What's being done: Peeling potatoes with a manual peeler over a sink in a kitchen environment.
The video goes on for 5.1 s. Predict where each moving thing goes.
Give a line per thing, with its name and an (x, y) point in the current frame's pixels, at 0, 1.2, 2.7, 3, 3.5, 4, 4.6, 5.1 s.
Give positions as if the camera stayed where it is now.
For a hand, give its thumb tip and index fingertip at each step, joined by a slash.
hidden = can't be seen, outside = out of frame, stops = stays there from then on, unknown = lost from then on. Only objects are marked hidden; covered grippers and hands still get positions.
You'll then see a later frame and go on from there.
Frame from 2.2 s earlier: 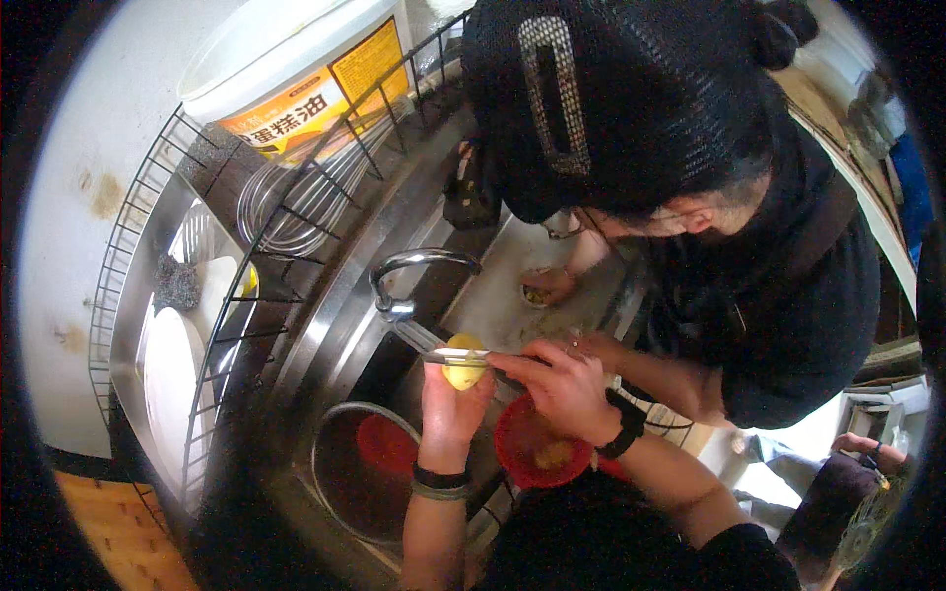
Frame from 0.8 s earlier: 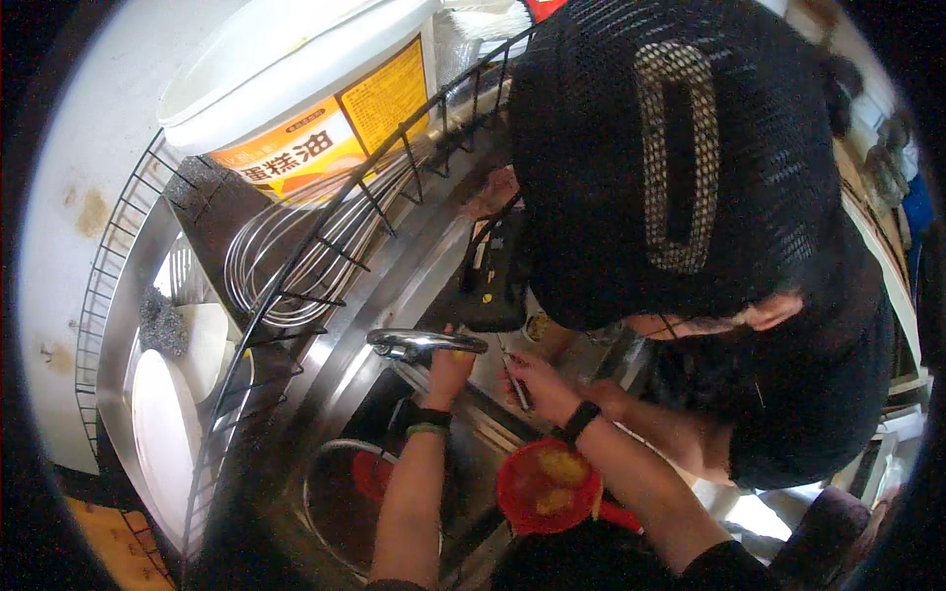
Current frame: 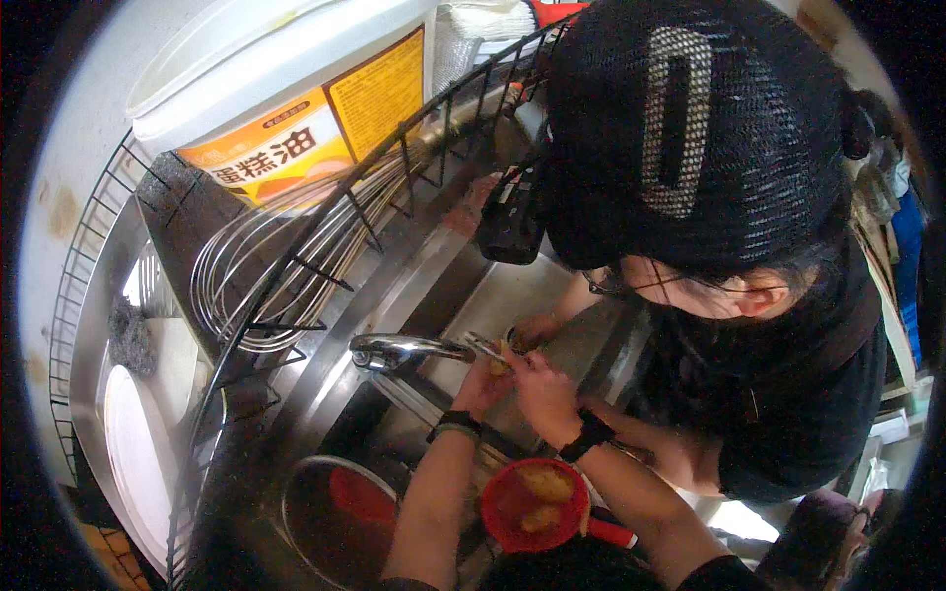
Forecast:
small peeled potato: (498, 365) (500, 351) hidden (496, 362) (498, 362) (494, 359) (514, 390) (499, 368)
metal peeler: (491, 350) hidden (545, 538) (545, 538) (545, 538) (545, 538) hidden hidden
left hand: (487, 348)/(502, 347) (492, 336)/(499, 334) (499, 351)/(501, 342) (509, 359)/(504, 343) (503, 357)/(503, 341) (494, 351)/(496, 343) (510, 380)/(517, 370) (495, 361)/(504, 358)
right hand: (523, 381)/(508, 354) (564, 515)/(561, 503) (492, 363)/(481, 363) (500, 355)/(499, 347) (588, 301)/(570, 299) (769, 164)/(756, 172) (675, 184)/(661, 180) (711, 57)/(712, 59)

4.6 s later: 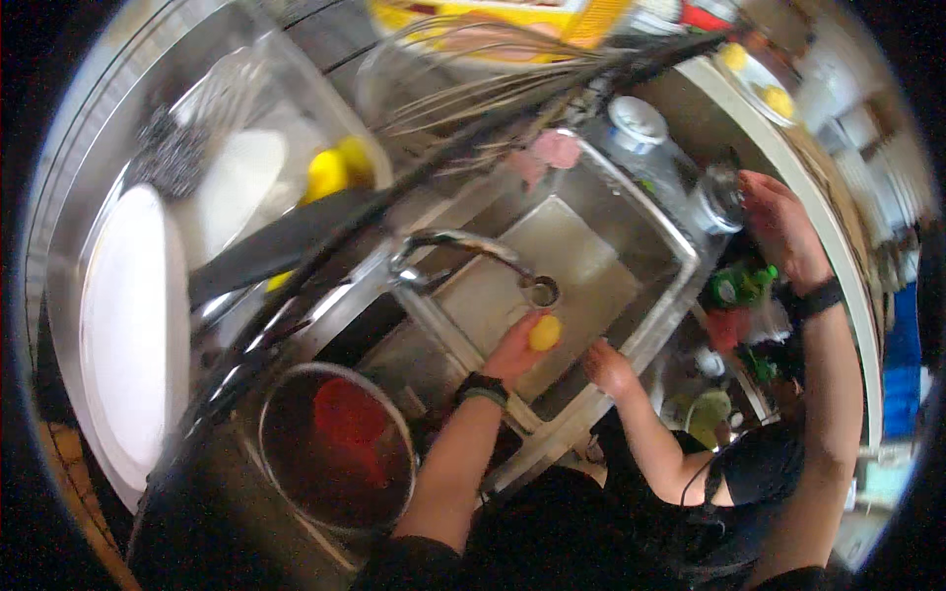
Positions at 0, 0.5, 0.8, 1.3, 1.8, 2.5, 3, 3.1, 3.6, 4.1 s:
small peeled potato: (544, 332) (533, 307) (524, 303) (525, 299) (507, 309) (529, 315) (533, 307) (523, 310) (528, 317) (504, 348)
peeled potato: (776, 100) (776, 100) (761, 98) (646, 168) (521, 303) (541, 295) (549, 287) (539, 290) (541, 287) (501, 329)
peeled potato: (732, 58) (732, 58) (732, 58) (732, 58) (732, 58) (732, 58) (741, 61) (724, 61) (754, 101) (514, 300)
left hand: (543, 321)/(550, 313) (532, 299)/(539, 299) (513, 286)/(521, 285) (515, 287)/(532, 283) (488, 302)/(500, 294) (517, 282)/(539, 278) (539, 286)/(549, 279) (543, 301)/(541, 287) (543, 307)/(536, 291) (502, 318)/(510, 310)
right hand: (754, 181)/(740, 175) (795, 99)/(793, 101) (760, 92)/(773, 87) (646, 139)/(647, 136) (520, 269)/(502, 297) (564, 281)/(562, 271) (736, 64)/(749, 58) (721, 64)/(735, 52) (762, 92)/(765, 89) (524, 290)/(510, 287)

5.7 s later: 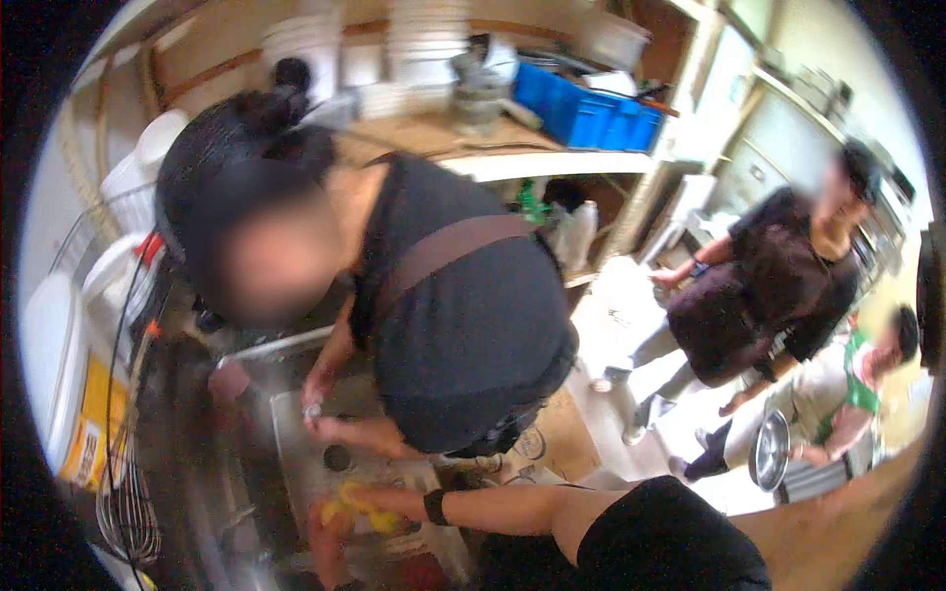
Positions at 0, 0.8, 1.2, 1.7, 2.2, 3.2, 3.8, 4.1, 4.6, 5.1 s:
small peeled potato: (334, 513) (614, 472) (757, 454) hidden hidden hidden hidden hidden hidden hidden
peeled potato: (381, 519) (702, 442) (751, 474) hidden hidden hidden hidden hidden hidden hidden
peeled potato: (355, 495) (706, 410) (762, 454) hidden hidden hidden hidden hidden hidden hidden
large oblong potato: hidden hidden hidden hidden hidden hidden hidden (349, 544) (311, 489) (326, 495)
red plastic water scoop: hidden hidden hidden outside outside (443, 588) outside (391, 590) (345, 498) (354, 510)
left hand: (345, 514)/(327, 501) (621, 486)/(625, 462) (763, 454)/(758, 448) (694, 434)/(690, 430) (444, 567)/(424, 567) (438, 585)/(429, 586) (433, 589)/(429, 587) (448, 585)/(443, 581) (373, 470)/(363, 469) (392, 481)/(390, 482)
right hand: (353, 496)/(351, 503) (707, 421)/(688, 417) (763, 451)/(756, 457) (732, 403)/(723, 398) (555, 484)/(542, 483) (416, 585)/(411, 579) outside/(389, 587) (354, 556)/(345, 529) (329, 497)/(315, 484) (316, 487)/(319, 489)

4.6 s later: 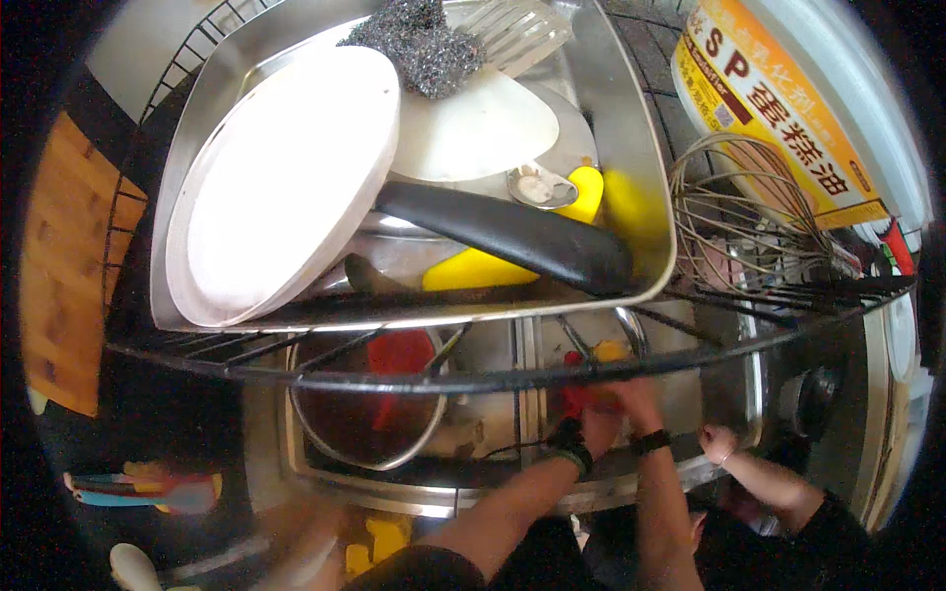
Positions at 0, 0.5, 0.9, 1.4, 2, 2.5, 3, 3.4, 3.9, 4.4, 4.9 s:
large oblong potato: (610, 355) (601, 371) (585, 372) (598, 389) (589, 393) (597, 379) (634, 392) (659, 376) (615, 418) (591, 384) (615, 376)
metal peeler: hidden hidden hidden hidden hidden hidden (604, 368) (618, 366) (622, 380) (625, 348) (658, 372)
left hand: (612, 411)/(613, 398) (610, 446)/(605, 439) (417, 474)/(413, 473) (436, 465)/(432, 458) (466, 420)/(464, 406) (476, 447)/(477, 424) (582, 385)/(585, 366) (612, 365)/(610, 366) (616, 383)/(611, 373) (576, 355)/(589, 359) (609, 355)/(623, 359)
right hand: (602, 378)/(613, 357) (614, 365)/(606, 359) (597, 361)/(590, 354) (609, 377)/(598, 372) (599, 385)/(594, 376) (613, 364)/(597, 357) (656, 390)/(631, 376) (675, 375)/(658, 363) (619, 421)/(614, 394) (595, 368)/(589, 363) (662, 397)/(664, 382)

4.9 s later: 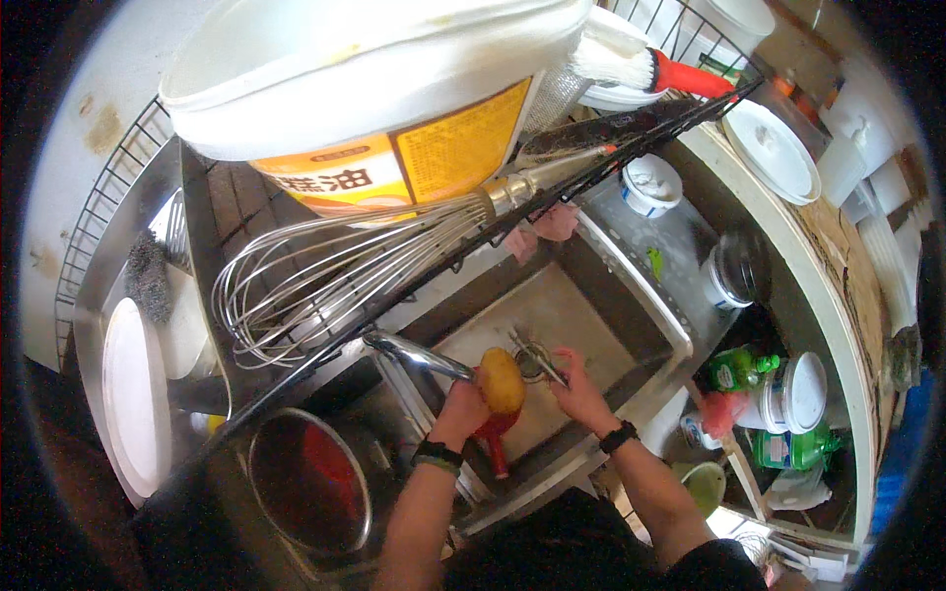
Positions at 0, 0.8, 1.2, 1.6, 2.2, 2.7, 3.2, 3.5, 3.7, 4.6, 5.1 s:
large oblong potato: (500, 381) (481, 414) (470, 425) (461, 444) (463, 457) (460, 455) (457, 458) (464, 460) (462, 460) (461, 460) (467, 450)
metal peeler: (538, 358) (489, 428) (481, 431) (493, 404) (466, 458) (458, 448) (469, 447) (490, 421) (471, 449) (483, 428) (471, 440)
left hand: (482, 367)/(501, 362) (456, 400)/(485, 394) (444, 412)/(474, 409) (440, 428)/(472, 426) (440, 444)/(466, 440) (440, 445)/(465, 439) (448, 447)/(461, 434) (452, 463)/(462, 446) (453, 459)/(467, 444) (462, 467)/(459, 443) (476, 465)/(455, 434)
right hand: (553, 378)/(551, 363) (530, 445)/(510, 426) (520, 442)/(502, 425) (523, 421)/(517, 405) (508, 467)/(482, 451) (508, 461)/(483, 446) (516, 455)/(493, 439) (531, 438)/(513, 419) (518, 462)/(495, 447) (531, 438)/(507, 422) (526, 453)/(498, 434)

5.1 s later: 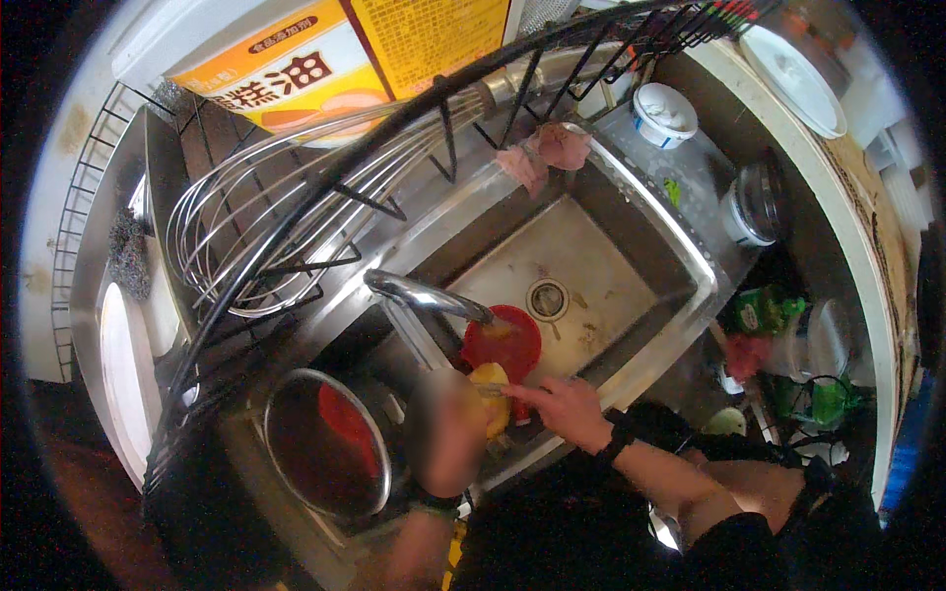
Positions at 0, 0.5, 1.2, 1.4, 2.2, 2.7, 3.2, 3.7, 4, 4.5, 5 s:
large oblong potato: (486, 399) (489, 399) (490, 416) (477, 414) (490, 420) (489, 407) (507, 400) (494, 399) (484, 401) (484, 405) (467, 410)
metal peeler: (489, 389) (490, 397) (485, 380) (489, 397) (548, 340) (538, 342) (518, 386) (503, 393) (500, 388) (491, 372) (525, 370)
left hand: (497, 415)/(472, 382) (509, 417)/(478, 391) (493, 427)/(489, 391) (480, 428)/(480, 397) (510, 445)/(479, 393) (512, 431)/(478, 390) (505, 404)/(510, 384) (509, 421)/(486, 380) (504, 429)/(476, 386) (492, 431)/(472, 387) (482, 433)/(453, 394)
right hand: (549, 399)/(518, 381) (547, 407)/(517, 388) (518, 406)/(507, 378) (544, 412)/(510, 398) (579, 378)/(554, 360) (578, 368)/(563, 353) (564, 400)/(543, 384) (553, 400)/(527, 384) (548, 399)/(519, 384) (542, 395)/(520, 370) (549, 392)/(536, 373)

